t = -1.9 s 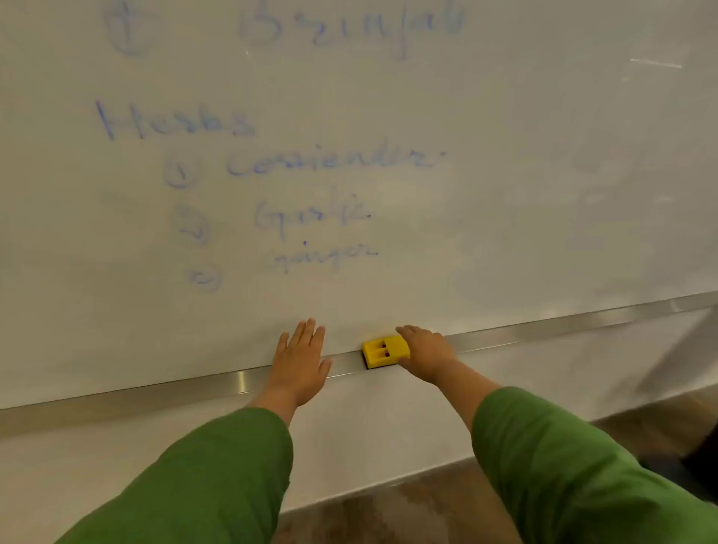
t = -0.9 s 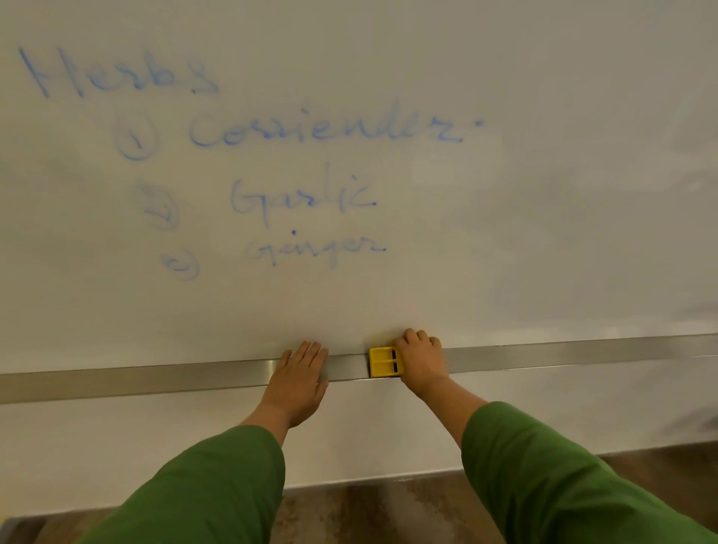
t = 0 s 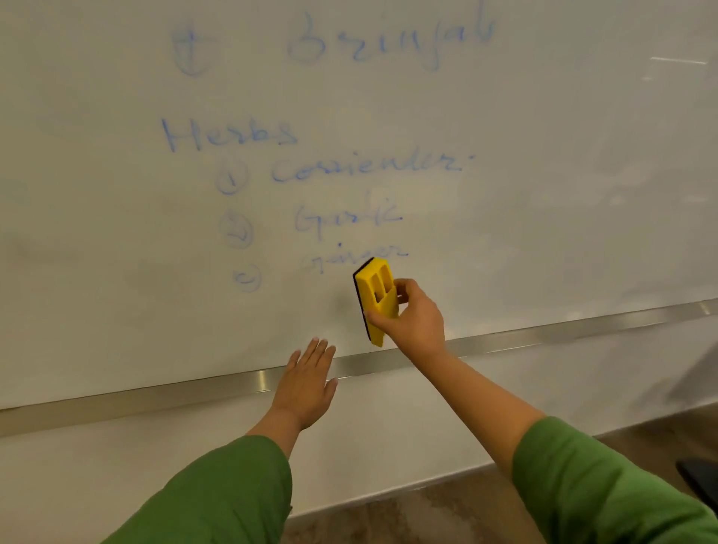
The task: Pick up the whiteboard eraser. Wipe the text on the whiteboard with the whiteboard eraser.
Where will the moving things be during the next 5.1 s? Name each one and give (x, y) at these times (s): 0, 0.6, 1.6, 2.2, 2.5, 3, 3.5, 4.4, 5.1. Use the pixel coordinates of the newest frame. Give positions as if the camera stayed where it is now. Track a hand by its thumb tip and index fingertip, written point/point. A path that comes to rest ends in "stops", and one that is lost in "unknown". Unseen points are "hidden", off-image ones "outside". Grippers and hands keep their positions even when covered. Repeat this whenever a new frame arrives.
yellow whiteboard eraser: (378, 298) (371, 160) outside outside outside outside outside outside outside
left hand: (336, 369)/(332, 337) (322, 257)/(319, 230) outside outside outside outside outside outside outside
right hand: (366, 311)/(389, 284) (353, 154)/(387, 133) outside outside outside outside outside outside outside

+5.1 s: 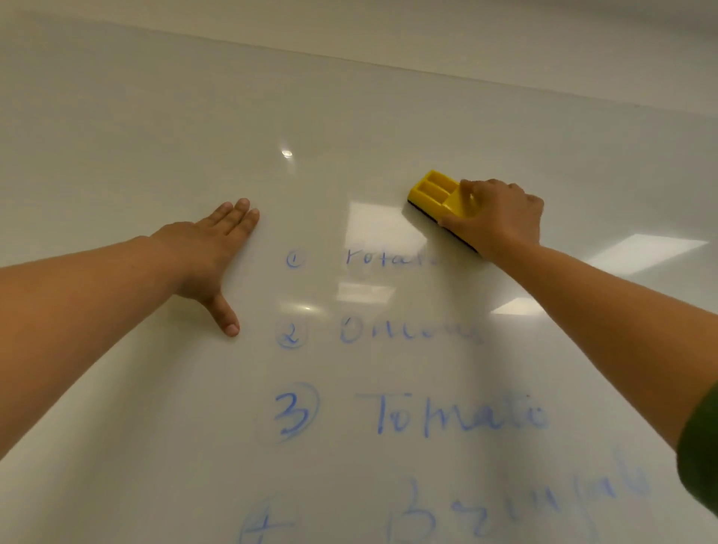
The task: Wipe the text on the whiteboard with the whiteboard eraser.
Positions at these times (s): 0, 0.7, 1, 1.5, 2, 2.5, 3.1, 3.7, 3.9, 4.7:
yellow whiteboard eraser: (449, 203) (492, 223) (544, 232) (516, 230) (493, 245) (466, 261) (460, 242) (429, 226) (389, 235) (394, 246)
left hand: (241, 342)/(254, 204) (241, 346)/(254, 206) (239, 363)/(244, 217) (235, 405)/(227, 247) (229, 431)/(218, 275) (221, 429)/(217, 275) (214, 428)/(215, 276) stops
right hand: (446, 209)/(464, 191) (482, 224)/(512, 209) (533, 225)/(568, 216) (507, 232)/(534, 210) (487, 256)/(507, 221) (463, 275)/(473, 234) (450, 250)/(474, 217) (426, 232)/(446, 204) (385, 241)/(401, 210) (389, 253)/(404, 221)

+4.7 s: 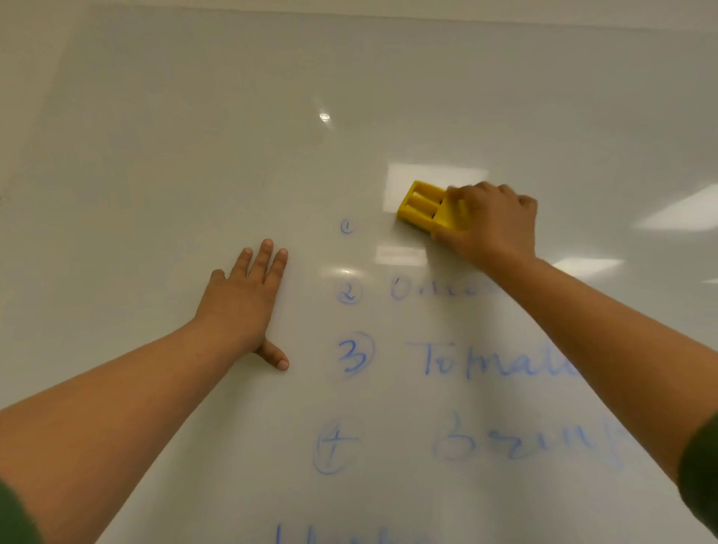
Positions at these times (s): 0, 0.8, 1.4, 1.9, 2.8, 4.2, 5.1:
yellow whiteboard eraser: (440, 212) (396, 181) (378, 183) (411, 234) (359, 260) (483, 283) (581, 301)
right hand: (435, 219)/(449, 188) (391, 189)/(409, 163) (377, 190)/(391, 165) (408, 249)/(419, 212) (358, 273)/(364, 233) (481, 300)/(497, 262) (570, 314)/(608, 282)

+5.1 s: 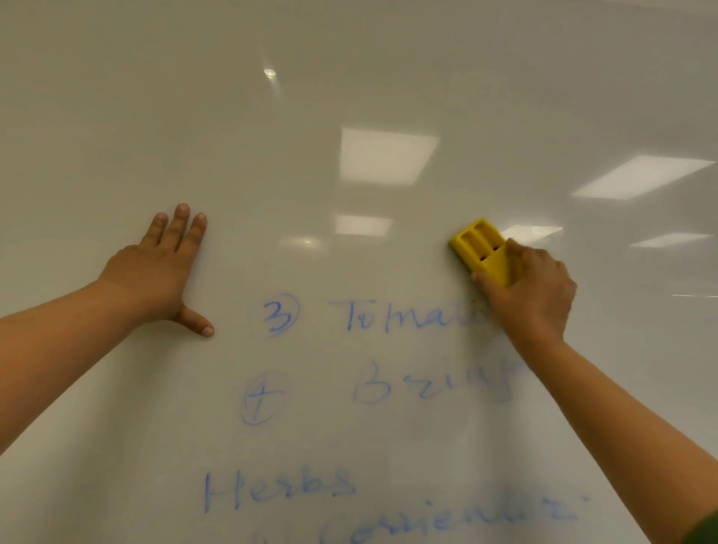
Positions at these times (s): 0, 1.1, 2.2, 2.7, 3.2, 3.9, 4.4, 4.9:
yellow whiteboard eraser: (489, 258) (482, 289) (431, 284) (375, 301) (347, 312) (394, 267) (368, 292) (305, 328)
left hand: (223, 341)/(201, 207) (223, 361)/(196, 225) (220, 362)/(196, 228) (219, 362)/(195, 229) (217, 362)/(195, 232) stops
right hand: (479, 270)/(512, 240) (472, 301)/(501, 275) (421, 297)/(453, 272) (369, 316)/(397, 283) (343, 332)/(364, 294) (380, 282)/(410, 253) (362, 309)/(385, 276) (310, 346)/(316, 306)

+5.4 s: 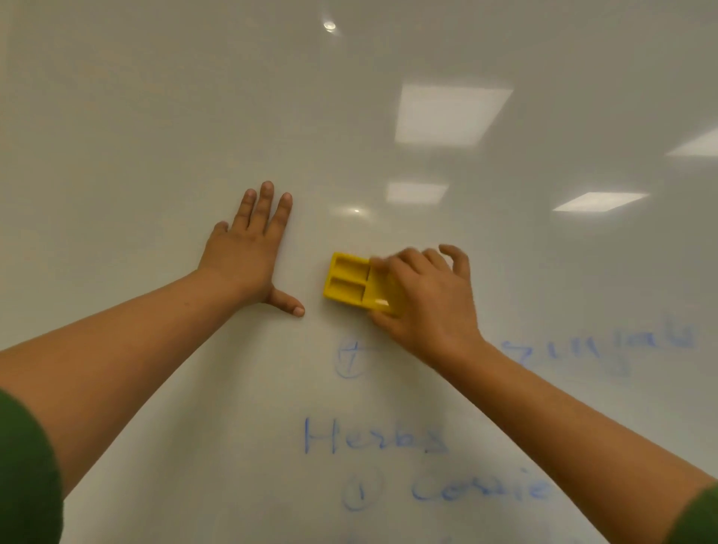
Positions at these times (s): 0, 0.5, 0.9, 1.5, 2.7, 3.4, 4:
yellow whiteboard eraser: (368, 284) (382, 249) (430, 297) (410, 314) (499, 319) (510, 316) (563, 285)
left hand: (308, 314)/(284, 191) (309, 315)/(284, 194) (296, 393)/(277, 260) (299, 394)/(276, 266) (293, 396)/(273, 264) (445, 383)/(407, 250) (451, 385)/(412, 250)
right hand: (376, 305)/(378, 263) (384, 275)/(398, 233) (432, 316)/(445, 277) (414, 336)/(421, 296) (488, 342)/(515, 307) (507, 342)/(528, 301) (559, 303)/(589, 273)

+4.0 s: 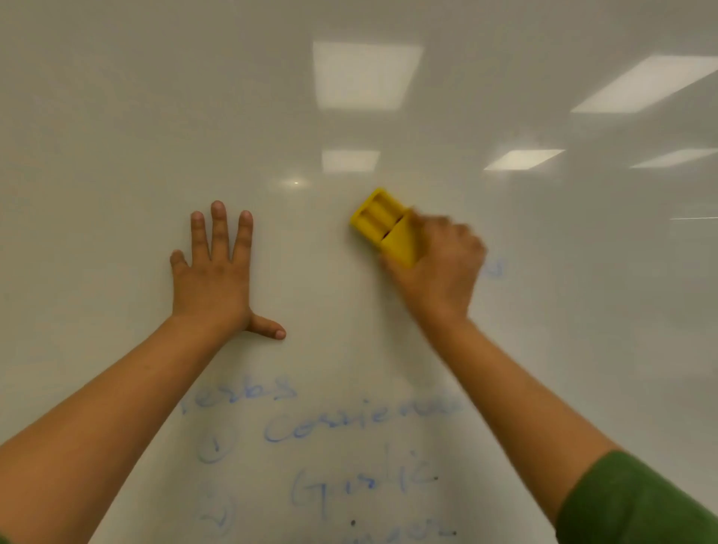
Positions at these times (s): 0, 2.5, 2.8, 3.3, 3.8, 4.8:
yellow whiteboard eraser: (390, 230) (519, 319) (548, 361) (504, 381) (446, 374) (412, 323)
left hand: (294, 334)/(242, 207) (373, 306)/(370, 189) (336, 283)/(332, 172) (339, 288)/(337, 172) (340, 286)/(335, 171) (191, 288)/(134, 179)
right hand: (386, 247)/(413, 217) (504, 330)/(535, 316) (527, 353)/(577, 350) (485, 390)/(529, 372) (428, 393)/(463, 366) (389, 339)/(434, 319)

